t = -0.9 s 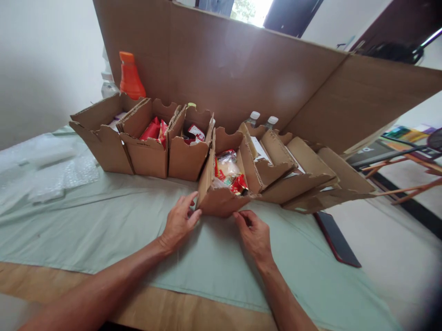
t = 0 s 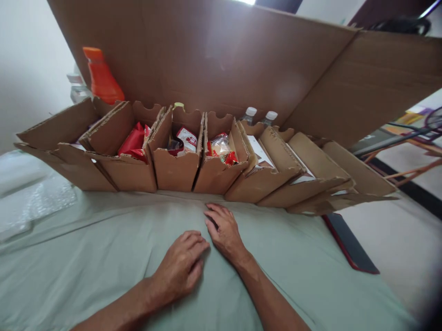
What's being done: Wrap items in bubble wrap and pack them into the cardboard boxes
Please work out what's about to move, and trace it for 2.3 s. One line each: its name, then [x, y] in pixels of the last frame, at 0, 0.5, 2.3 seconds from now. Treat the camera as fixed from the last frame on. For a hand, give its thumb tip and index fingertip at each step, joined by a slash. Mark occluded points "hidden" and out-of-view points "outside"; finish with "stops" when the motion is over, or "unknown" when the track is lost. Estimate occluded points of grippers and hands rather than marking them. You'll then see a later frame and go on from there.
cardboard box with dark red and white packets: [178, 154] [178, 154] [233, 212]
left hand: [197, 260]/[211, 249] [198, 262]/[211, 256] [180, 245]/[179, 219]
right hand: [207, 220]/[201, 215] [223, 213]/[220, 202] [254, 261]/[253, 239]

